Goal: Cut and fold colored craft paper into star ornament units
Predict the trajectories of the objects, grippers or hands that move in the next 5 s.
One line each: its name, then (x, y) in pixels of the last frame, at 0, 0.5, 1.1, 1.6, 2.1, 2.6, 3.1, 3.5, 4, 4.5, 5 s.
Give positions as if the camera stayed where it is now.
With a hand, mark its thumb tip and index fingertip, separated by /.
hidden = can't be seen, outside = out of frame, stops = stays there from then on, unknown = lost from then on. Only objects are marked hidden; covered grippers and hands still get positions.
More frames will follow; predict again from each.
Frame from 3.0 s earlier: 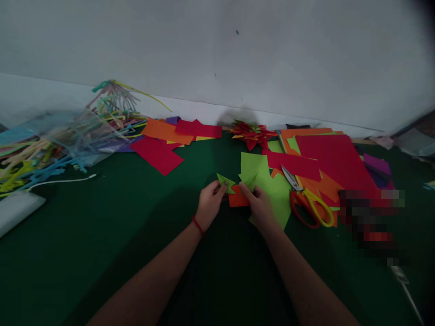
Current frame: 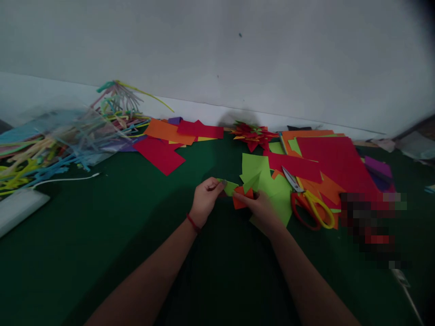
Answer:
folded green and orange paper unit: (240, 193) (239, 187) (222, 184) (216, 175) (212, 169) stops
lime green paper square: (263, 184) (263, 184) (263, 184) (259, 183) (259, 182) (259, 176) (253, 179) (244, 185) (246, 185) (245, 182) (239, 186)
left hand: (227, 182)/(224, 189) (229, 182)/(236, 182) (218, 183)/(218, 170) (214, 185)/(224, 178) (228, 192)/(230, 183) (230, 189)/(232, 179) (228, 185)/(230, 181) (228, 186)/(230, 180) (225, 193)/(235, 174) (235, 199)/(238, 198) (230, 189)/(230, 188)
right hand: (238, 194)/(237, 193) (252, 191)/(240, 177) (270, 185)/(270, 171) (270, 185)/(278, 176) (265, 186)/(275, 175) (267, 181)/(274, 167) (260, 183)/(266, 168) (253, 190)/(254, 177) (262, 185)/(262, 181) (259, 186)/(259, 181) (259, 180)/(250, 176)

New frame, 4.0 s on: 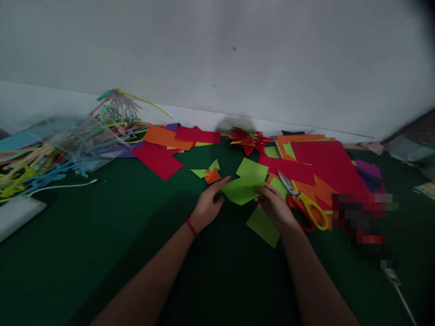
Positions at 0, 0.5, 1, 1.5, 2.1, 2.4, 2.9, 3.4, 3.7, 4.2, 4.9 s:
lime green paper square: (241, 189) (241, 187) (235, 190) (235, 192) (235, 193) (235, 193) (232, 197) stops
left hand: (222, 197)/(232, 178) (232, 203)/(235, 201) (227, 193)/(227, 192) (229, 194)/(227, 192) (230, 194)/(231, 195) (230, 195)/(229, 192) (226, 191)/(227, 191) stops
right hand: (258, 189)/(258, 184) (256, 190)/(255, 185) (255, 184)/(246, 180) (242, 194)/(241, 187) (241, 194)/(241, 187) (241, 194)/(241, 188) (239, 196)/(238, 189) (239, 196)/(237, 190) (239, 196)/(237, 190) (243, 192)/(240, 188) (246, 190)/(246, 191)

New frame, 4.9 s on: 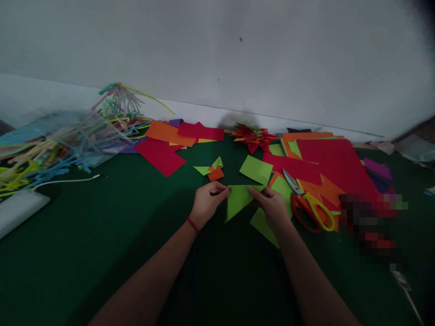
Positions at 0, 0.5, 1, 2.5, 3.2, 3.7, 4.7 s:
lime green paper square: (239, 197) (237, 195) (237, 196) (236, 192) (234, 189) (232, 187) (224, 180)
left hand: (231, 190)/(230, 192) (228, 188)/(227, 190) (229, 190)/(227, 191) (227, 186)/(225, 190) (224, 184)/(221, 187) (222, 182)/(219, 186) (213, 180)/(212, 182)
right hand: (250, 189)/(250, 189) (257, 187)/(256, 189) (257, 186)/(261, 188) (237, 194)/(233, 192) (229, 199)/(224, 199) (228, 199)/(221, 208) (220, 207)/(224, 213)

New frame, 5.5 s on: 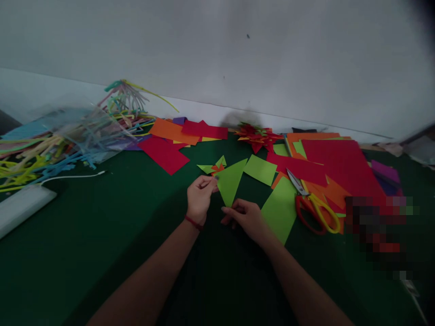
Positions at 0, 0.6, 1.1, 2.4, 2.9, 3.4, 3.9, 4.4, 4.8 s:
lime green paper square: (230, 180) (246, 199) (246, 199) (244, 198) (245, 198) (244, 200) (244, 197) (242, 194) (238, 192)
left hand: (218, 178)/(217, 182) (236, 191)/(235, 193) (236, 191)/(236, 191) (236, 191)/(234, 192) (236, 190)/(234, 192) (236, 191)/(234, 192) (235, 189)/(232, 191) (232, 186)/(231, 189) (228, 183)/(226, 186)
right hand: (225, 208)/(229, 215) (253, 191)/(252, 194) (254, 191)/(253, 196) (257, 188)/(257, 191) (272, 184)/(268, 187) (261, 186)/(257, 192) (255, 188)/(248, 192) (244, 194)/(239, 196) (240, 196)/(232, 199)

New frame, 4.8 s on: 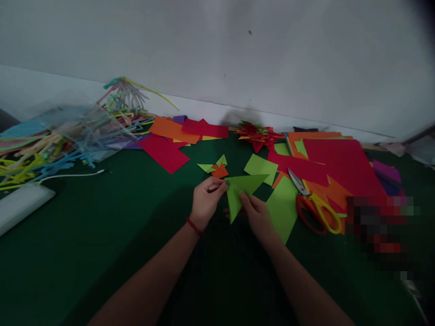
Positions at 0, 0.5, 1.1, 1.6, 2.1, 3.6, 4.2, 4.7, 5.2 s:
lime green paper square: (239, 191) (237, 184) (230, 178) (242, 194) (242, 195) (248, 199) (238, 190) (244, 184) (249, 187)
left hand: (228, 182)/(227, 186) (225, 180)/(223, 183) (218, 176)/(217, 179) (233, 186)/(231, 188) (232, 186)/(231, 188) (230, 183)/(236, 184) (229, 183)/(230, 183) (234, 187)/(234, 187) (243, 198)/(241, 198)
right hand: (240, 195)/(232, 198) (229, 203)/(226, 206) (227, 204)/(227, 215) (247, 193)/(243, 192) (256, 189)/(253, 197) (257, 189)/(251, 191) (258, 188)/(257, 172) (250, 194)/(246, 197) (259, 186)/(258, 186)

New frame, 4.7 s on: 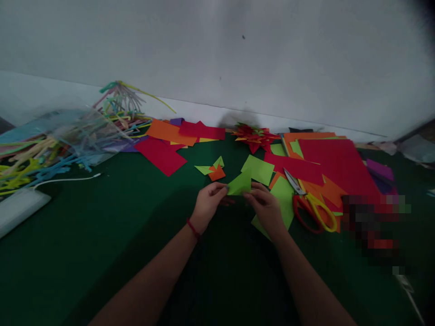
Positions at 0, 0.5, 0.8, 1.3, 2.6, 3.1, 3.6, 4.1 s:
lime green paper square: (240, 185) (245, 187) (245, 189) (240, 185) (242, 201) (240, 197) (237, 195) (241, 199)
left hand: (230, 188)/(230, 188) (239, 198)/(237, 199) (240, 206)/(239, 206) (235, 195)/(234, 197) (232, 192)/(233, 188) (234, 196)/(234, 196) (230, 191)/(228, 180) (234, 194)/(241, 187)
right hand: (246, 195)/(242, 198) (255, 187)/(254, 187) (254, 188)/(253, 189) (254, 188)/(248, 191) (247, 193)/(249, 194) (249, 191)/(247, 193) (244, 193)/(241, 192) (249, 192)/(247, 188)

